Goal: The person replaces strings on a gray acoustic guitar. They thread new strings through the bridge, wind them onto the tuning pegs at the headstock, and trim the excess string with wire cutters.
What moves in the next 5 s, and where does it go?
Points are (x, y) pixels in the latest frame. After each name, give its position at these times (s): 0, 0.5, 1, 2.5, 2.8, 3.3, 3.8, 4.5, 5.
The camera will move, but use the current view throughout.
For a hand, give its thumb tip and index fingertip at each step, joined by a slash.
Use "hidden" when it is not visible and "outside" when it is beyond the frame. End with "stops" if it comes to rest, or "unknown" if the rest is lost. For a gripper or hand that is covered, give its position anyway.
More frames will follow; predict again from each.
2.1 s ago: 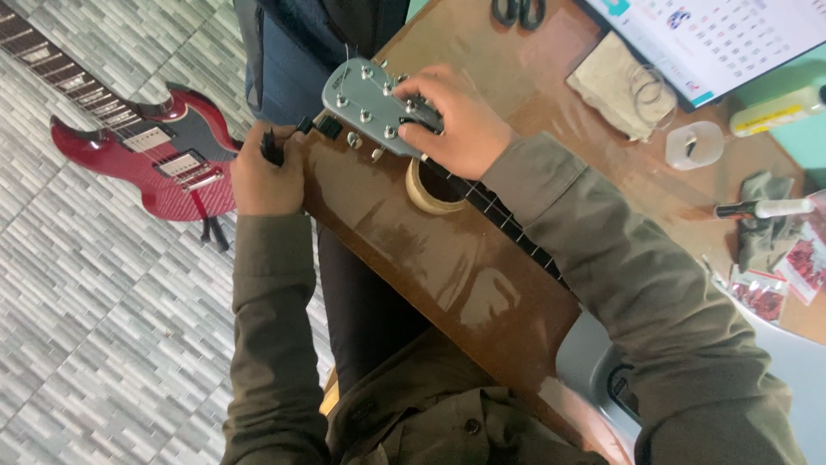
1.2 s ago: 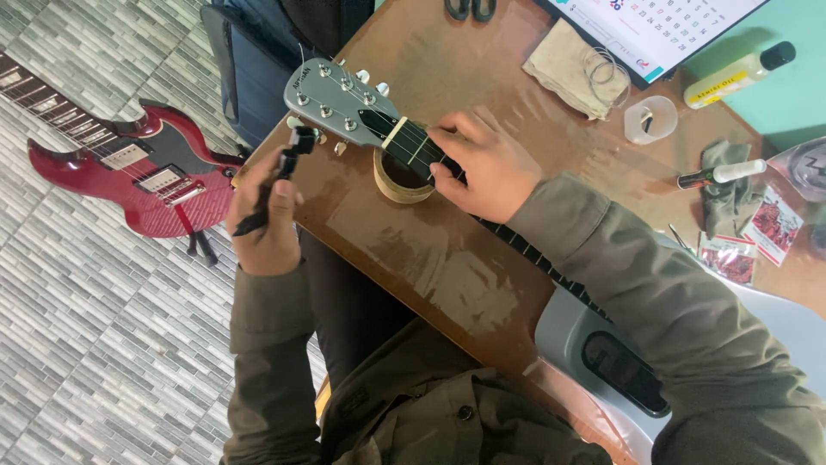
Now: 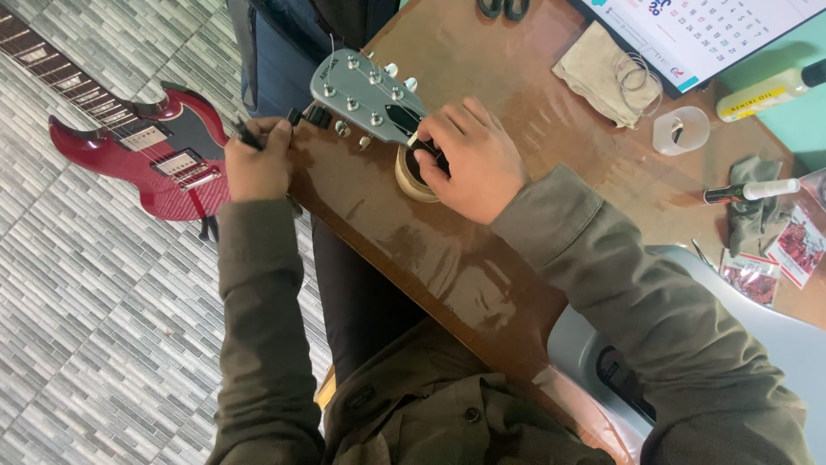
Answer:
black string winder: (277, 127) (285, 124) (298, 122) (287, 115) (299, 134) (284, 114) (308, 135) (310, 134) (301, 137)
left hand: (289, 130)/(296, 130) (286, 120)/(287, 122) (297, 123)/(278, 127) (298, 109)/(290, 113) (319, 147)/(309, 146) (289, 111)/(280, 114) (321, 145)/(309, 146) stops
right hand: (425, 151)/(426, 141) (426, 147)/(433, 137) (431, 138)/(439, 139) (441, 135)/(413, 127) (437, 137)/(407, 125) (434, 139)/(404, 123) (434, 143)/(404, 122) (418, 143)/(404, 112) (419, 143)/(399, 114)

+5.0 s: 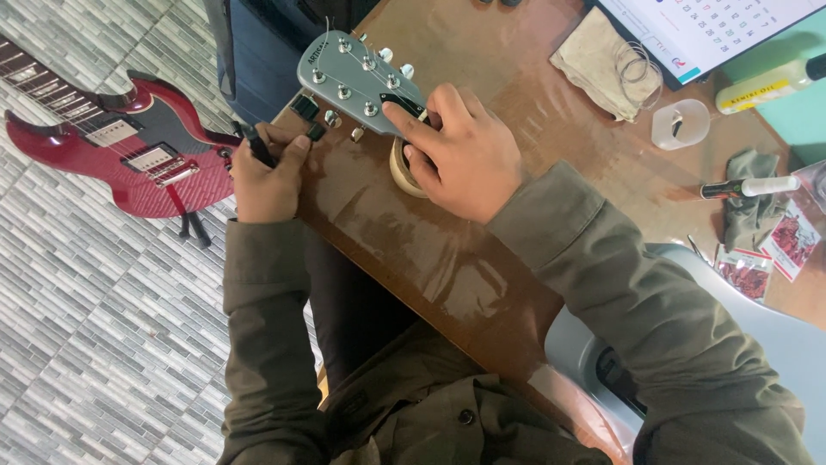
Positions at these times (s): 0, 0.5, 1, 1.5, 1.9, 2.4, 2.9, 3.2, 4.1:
black string winder: (284, 136) (284, 134) (471, 188) (588, 140) (568, 131) stops
thin guitar string: (641, 80) (641, 80) (641, 80) (641, 80) (641, 80) (669, 79) (714, 76) outside outside
left hand: (300, 140)/(299, 147) (304, 136)/(301, 146) (460, 193)/(451, 177) (576, 168)/(554, 189) (566, 194)/(552, 197) (577, 197)/(552, 200) (589, 209)/(590, 199) (812, 318)/outside outside
right hand: (414, 141)/(392, 110) (414, 144)/(394, 110) (481, 202)/(462, 157) (607, 137)/(603, 153) (574, 126)/(580, 117) (615, 66)/(625, 66) (725, 72)/(726, 78) outside outside

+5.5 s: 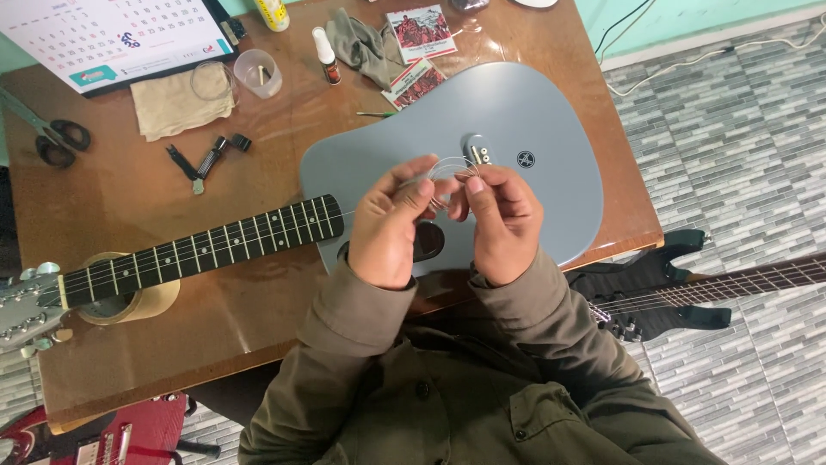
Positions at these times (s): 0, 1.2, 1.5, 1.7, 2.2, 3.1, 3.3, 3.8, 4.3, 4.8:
thin guitar string: (449, 176) (437, 184) (425, 186) (419, 189) (416, 192) (430, 170) (435, 173) (439, 191) (430, 190) (420, 196)
left hand: (431, 184)/(431, 160) (431, 201)/(431, 195) (411, 189)/(388, 164) (396, 183)/(371, 166) (414, 197)/(415, 200) (421, 204)/(434, 187) (410, 207)/(430, 196) (420, 204)/(403, 167) (405, 196)/(414, 189) (383, 193)/(394, 192)
right hand: (474, 180)/(462, 178) (458, 178)/(446, 182) (445, 184)/(436, 187) (441, 184)/(428, 189) (440, 192)/(428, 193) (455, 174)/(444, 168) (460, 174)/(450, 170) (463, 169)/(455, 166) (447, 177)/(443, 174) (465, 168)/(437, 167)

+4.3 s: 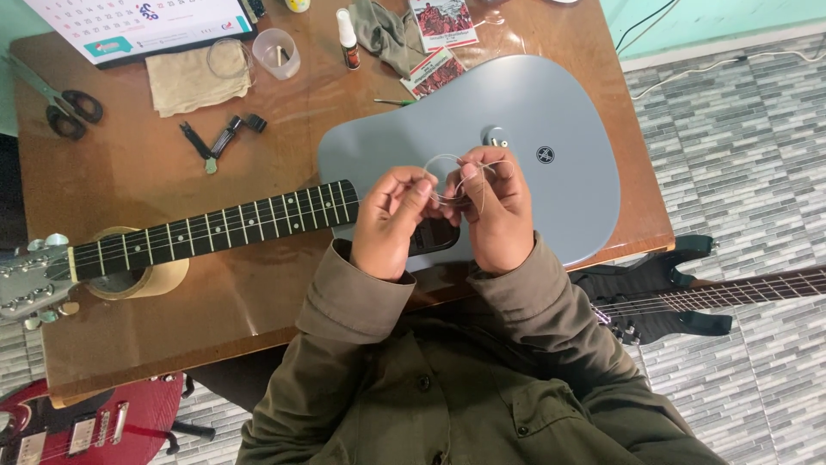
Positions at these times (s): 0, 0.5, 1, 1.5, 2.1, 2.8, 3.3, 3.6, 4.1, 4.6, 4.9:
thin guitar string: (453, 178) (442, 183) (414, 193) (428, 194) (454, 183) (443, 200) (296, 126) (253, 105) (197, 149) (199, 142) (196, 127)
left hand: (428, 182)/(436, 177) (405, 178)/(416, 179) (368, 164)/(379, 162) (260, 141)/(283, 143) (233, 140)/(269, 146) (382, 191)/(409, 204) (344, 133)/(347, 134) (282, 123)/(285, 122) (247, 140)/(267, 142) (234, 140)/(245, 128) (229, 140)/(242, 130)
right hand: (470, 166)/(467, 163) (491, 157)/(461, 155) (574, 140)/(541, 147) (677, 133)/(627, 147) (714, 138)/(681, 150) (590, 142)/(574, 138) (362, 72)/(322, 42) (261, 61)/(227, 37) (289, 41)/(285, 49) (299, 42)/(292, 50) (296, 39)/(301, 50)

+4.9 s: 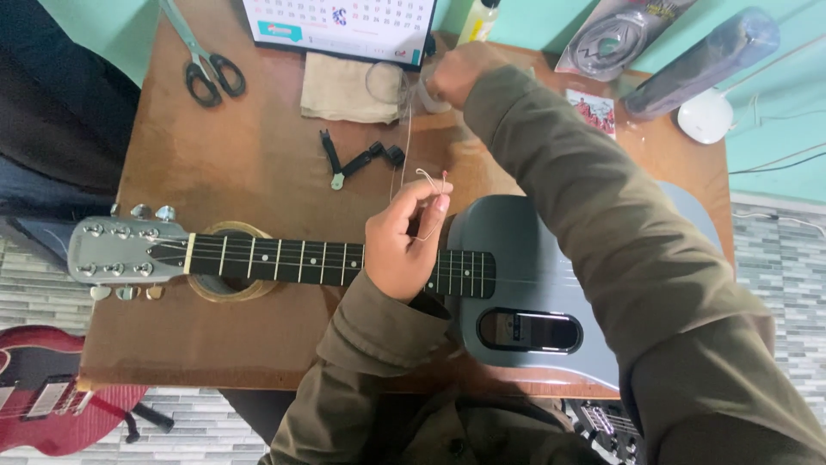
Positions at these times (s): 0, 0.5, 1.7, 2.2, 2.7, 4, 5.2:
thin guitar string: (407, 174) (403, 181) (409, 181) (442, 175) (432, 168) (595, 239) (582, 233)
cream bridge pin: hidden hidden hidden (481, 154) (458, 145) (813, 332) (772, 322)
left hand: (439, 201)/(447, 191) (445, 203)/(453, 195) (444, 203)/(458, 197) (443, 196)/(443, 196) (439, 190)/(441, 187) (675, 288)/(664, 285) (665, 290)/(661, 298)
right hand: (452, 87)/(449, 97) (427, 80)/(427, 81) (433, 65)/(420, 68) (463, 88)/(458, 85) (443, 130)/(441, 130) (687, 302)/(701, 301) (679, 300)/(681, 301)

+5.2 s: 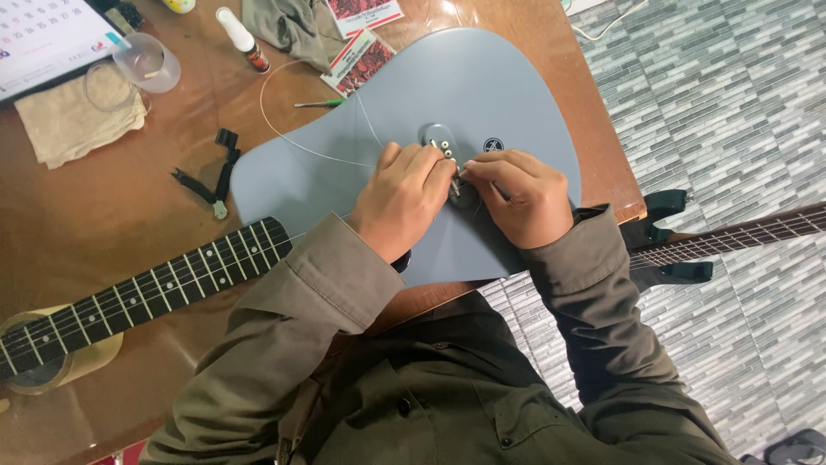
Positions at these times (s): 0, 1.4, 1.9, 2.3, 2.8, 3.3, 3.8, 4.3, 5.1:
thin guitar string: (323, 154) (307, 178) (302, 182) (200, 273) outside outside outside outside outside
cream bridge pin: (462, 171) (446, 171) (446, 173) hidden hidden hidden hidden hidden hidden
left hand: (445, 165)/(447, 175) (435, 163)/(436, 180) (422, 162)/(411, 178) (47, 295)/(24, 323) outside outside outside outside outside
right hand: (469, 166)/(467, 168) (477, 177)/(454, 180) (480, 181)/(458, 182) (432, 188)/(435, 186) (65, 337)/(80, 333) outside outside outside outside

